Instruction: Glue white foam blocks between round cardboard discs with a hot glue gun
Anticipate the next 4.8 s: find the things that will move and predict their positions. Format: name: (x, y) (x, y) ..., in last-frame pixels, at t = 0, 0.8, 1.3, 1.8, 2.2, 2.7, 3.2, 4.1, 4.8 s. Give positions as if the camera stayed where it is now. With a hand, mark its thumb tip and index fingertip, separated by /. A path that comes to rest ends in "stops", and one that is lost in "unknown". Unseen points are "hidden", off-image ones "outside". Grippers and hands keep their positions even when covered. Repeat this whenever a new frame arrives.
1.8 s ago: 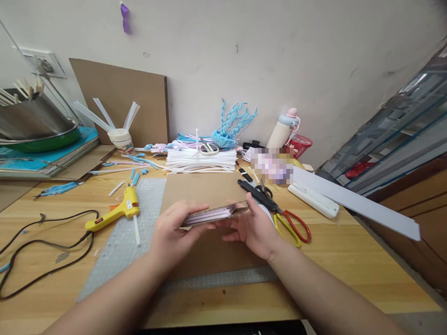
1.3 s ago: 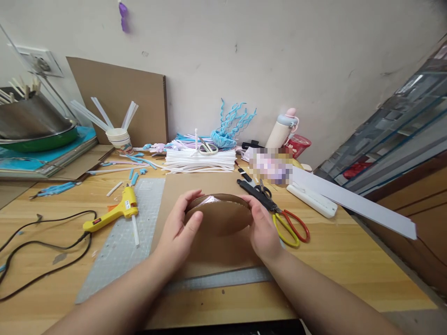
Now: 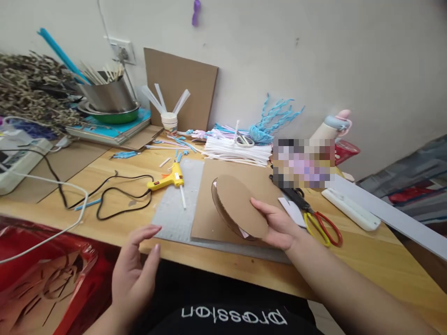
round cardboard disc stack with white foam between: (239, 207) (173, 219) (163, 215) (165, 215) (163, 216) (162, 216) (165, 211) (164, 210) (152, 204)
left hand: (159, 245)/(156, 231) (148, 245)/(149, 236) (151, 245)/(143, 244) (150, 247)/(140, 249) (148, 248)/(138, 251) (147, 247)/(138, 250) (146, 244)/(142, 238) (145, 243)/(142, 236) (140, 241)/(143, 232)
right hand: (249, 199)/(239, 201) (182, 209)/(173, 202) (170, 199)/(155, 190) (177, 203)/(162, 191) (176, 203)/(159, 193) (175, 200)/(159, 192) (176, 194)/(163, 188) (175, 194)/(162, 187) (164, 193)/(158, 182)

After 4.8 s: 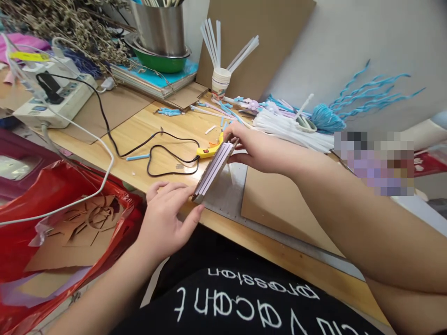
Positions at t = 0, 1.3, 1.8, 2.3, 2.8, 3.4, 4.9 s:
round cardboard disc stack with white foam between: (214, 169) (206, 184) (216, 176) (230, 189) (327, 167) (356, 173) (338, 173)
left hand: (201, 205)/(202, 196) (177, 208)/(190, 205) (167, 210)/(185, 200) (174, 205)/(189, 198) (312, 163)/(296, 157) (298, 200)/(290, 177) (348, 251)/(367, 243)
right hand: (227, 161)/(224, 146) (225, 166)/(215, 160) (225, 163)/(224, 153) (251, 175)/(250, 164) (328, 178)/(313, 176) (365, 184)/(359, 182) (357, 181)/(345, 179)

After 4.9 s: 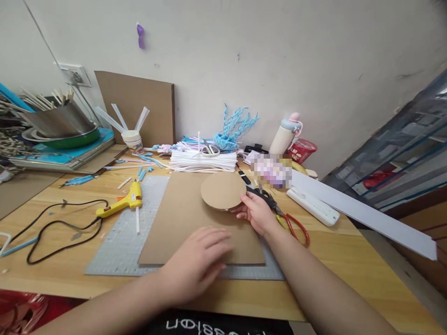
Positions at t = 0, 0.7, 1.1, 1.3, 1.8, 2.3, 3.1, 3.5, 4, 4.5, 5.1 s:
round cardboard disc stack with white foam between: (223, 192) (191, 200) stops
yellow hot glue gun: (126, 201) (126, 201) (126, 201) (126, 201) (115, 193) (113, 187) stops
rectangular brown cardboard sheet: (204, 214) (204, 214) (204, 214) (204, 214) (203, 214) (187, 220) (167, 222) (160, 223) stops
left hand: (223, 269)/(239, 252) (169, 245)/(176, 224) (126, 229)/(128, 214) (117, 215)/(113, 201) (105, 203)/(102, 202) (110, 199)/(106, 194) (106, 284)/(114, 261) (102, 294)/(107, 267) (95, 298)/(106, 271) (87, 303)/(95, 273) (88, 303)/(98, 273)
right hand: (238, 194)/(236, 193) (237, 219)/(237, 204) (233, 257)/(229, 227) (225, 263)/(217, 238) (233, 258)/(214, 245) (212, 271)/(200, 259) (188, 254)/(186, 236) (177, 286)/(163, 258) (179, 280)/(158, 264) (175, 277)/(154, 262) (176, 278)/(154, 262)

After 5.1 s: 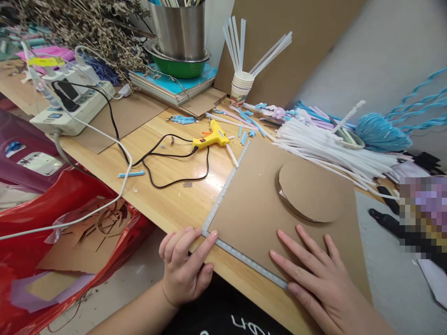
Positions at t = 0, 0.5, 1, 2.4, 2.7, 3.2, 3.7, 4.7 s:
black utility knife: (409, 237) (409, 237) (409, 237) (418, 264) (388, 262) (264, 245) (263, 248) (258, 248)
left hand: (209, 263)/(216, 235) (213, 253)/(216, 235) (218, 252)/(220, 241) unknown
right hand: (289, 283)/(272, 254) (288, 283)/(271, 254) (343, 271)/(316, 251) outside/(427, 270) (398, 269)/(386, 269) (280, 262)/(259, 234) (280, 269)/(258, 239) (278, 268)/(253, 240)

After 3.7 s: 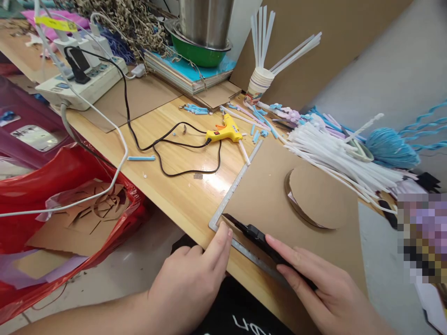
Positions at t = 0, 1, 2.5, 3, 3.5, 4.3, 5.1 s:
round cardboard disc stack with white foam between: (316, 198) (316, 198) (316, 198) (319, 196) (350, 208) (282, 228) (280, 232)
black utility knife: (269, 247) (266, 246) (392, 246) hidden hidden (385, 256) (385, 256)
left hand: (213, 260)/(228, 234) (224, 260)/(225, 235) (218, 259)/(226, 234) (219, 259)/(225, 234) (223, 263)/(225, 235) (228, 269)/(223, 235) (227, 267)/(224, 235)
right hand: (286, 268)/(267, 237) (285, 267)/(262, 237) (387, 251)/(392, 230) (330, 211)/(354, 196) (339, 224)/outside (280, 250)/(283, 246) (276, 252)/(278, 244)

